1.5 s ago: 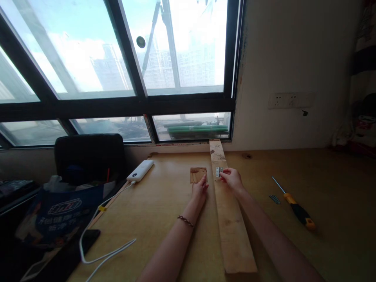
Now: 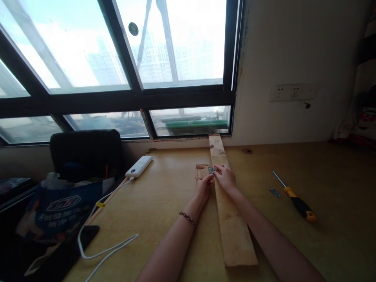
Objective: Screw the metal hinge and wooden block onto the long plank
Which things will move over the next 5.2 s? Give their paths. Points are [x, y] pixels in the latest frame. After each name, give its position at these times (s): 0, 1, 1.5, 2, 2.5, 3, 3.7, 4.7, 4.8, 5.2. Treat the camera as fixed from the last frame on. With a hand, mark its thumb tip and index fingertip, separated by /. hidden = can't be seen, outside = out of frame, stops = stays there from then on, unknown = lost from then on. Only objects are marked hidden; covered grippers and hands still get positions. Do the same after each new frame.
small metal screw: hidden hidden hidden hidden hidden [232, 168] [213, 169] [212, 171] [212, 170] hidden
right hand: [215, 171]/[215, 166] [217, 171]/[215, 167] [281, 184]/[277, 183] [282, 189]/[278, 188] [281, 189]/[278, 188] [232, 167]/[232, 165] [213, 167]/[213, 166] [212, 169]/[212, 169] [212, 169]/[212, 169] [254, 169]/[253, 169]

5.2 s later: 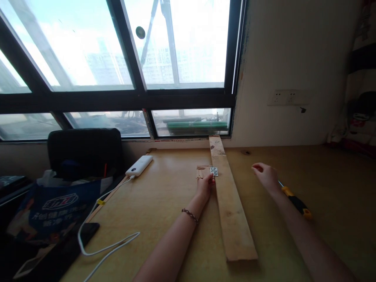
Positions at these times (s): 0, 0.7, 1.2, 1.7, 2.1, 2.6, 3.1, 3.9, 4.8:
small metal screw: hidden hidden [259, 172] [215, 166] [217, 166] [215, 168] hidden hidden hidden
left hand: [213, 174]/[212, 175] [213, 174]/[212, 174] [213, 174]/[212, 174] [212, 174]/[211, 173] [212, 174]/[211, 173] [213, 174]/[212, 172] [212, 174]/[210, 176] [197, 172]/[199, 171] [199, 172]/[196, 169]
right hand: [253, 168]/[252, 169] [276, 189]/[275, 190] [260, 174]/[258, 172] [216, 165]/[216, 165] [218, 166]/[217, 165] [216, 167]/[215, 167] [213, 177]/[211, 159] [211, 179]/[211, 158] [268, 177]/[270, 187]

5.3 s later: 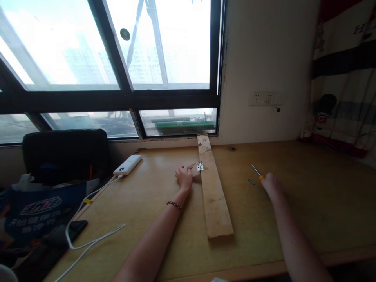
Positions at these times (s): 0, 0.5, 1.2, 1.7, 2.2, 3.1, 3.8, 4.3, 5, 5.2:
yellow and black screwdriver: [262, 179] [251, 169] [156, 150] [169, 162] [178, 171] [158, 144] [180, 143] [182, 144] [187, 143] [188, 144]
left hand: [188, 169]/[184, 167] [199, 167]/[197, 158] [166, 146]/[163, 151] unknown
right hand: [263, 179]/[266, 180] [250, 165]/[252, 164] [196, 171]/[199, 150] [198, 176]/[197, 154] [198, 175]/[197, 155] [196, 174]/[198, 161] stops

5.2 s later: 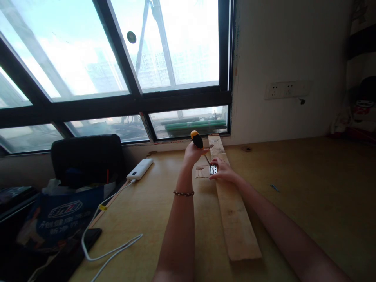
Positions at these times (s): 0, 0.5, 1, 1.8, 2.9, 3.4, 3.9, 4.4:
yellow and black screwdriver: [200, 146] [202, 144] [202, 145] [203, 144] [203, 145] [206, 145] [200, 144] [191, 143]
left hand: [209, 150]/[202, 149] [212, 145]/[203, 143] [212, 147]/[204, 143] [212, 147]/[198, 137] [215, 146]/[203, 140] [213, 147]/[208, 138] [205, 148]/[203, 141] [196, 145]/[193, 139]

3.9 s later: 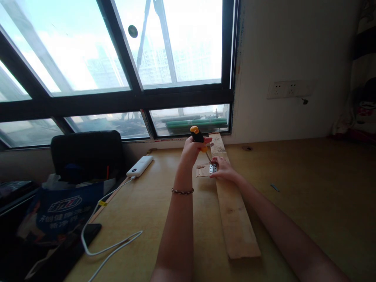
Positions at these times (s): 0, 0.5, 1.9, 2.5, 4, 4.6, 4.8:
yellow and black screwdriver: [201, 142] [192, 141] [202, 143] [206, 143] hidden [208, 143] [208, 143]
left hand: [206, 146]/[204, 139] [197, 143]/[195, 137] [206, 144]/[205, 139] [211, 144]/[209, 141] unknown
right hand: [210, 177]/[211, 161] [211, 177]/[210, 159] [216, 173]/[216, 156] stops

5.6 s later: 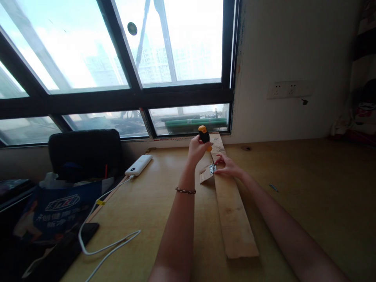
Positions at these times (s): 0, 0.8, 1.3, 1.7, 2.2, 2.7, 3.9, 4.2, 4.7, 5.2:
yellow and black screwdriver: [207, 143] [211, 143] [212, 143] [211, 144] [215, 146] [210, 142] [188, 195] stops
left hand: [212, 143]/[208, 140] [217, 147]/[210, 138] [219, 147]/[214, 140] [220, 146]/[214, 140] [223, 151]/[220, 140] [217, 148]/[217, 135] [187, 199]/[197, 197] [182, 197]/[193, 194] [184, 192]/[191, 191] [188, 190]/[195, 187]
right hand: [215, 173]/[215, 156] [215, 173]/[215, 157] [215, 173]/[215, 157] [215, 173]/[215, 156] [215, 173]/[215, 158] [215, 173]/[215, 157] [267, 184]/[271, 183] [270, 184]/[270, 186] [269, 184]/[269, 185] [266, 183]/[268, 186]

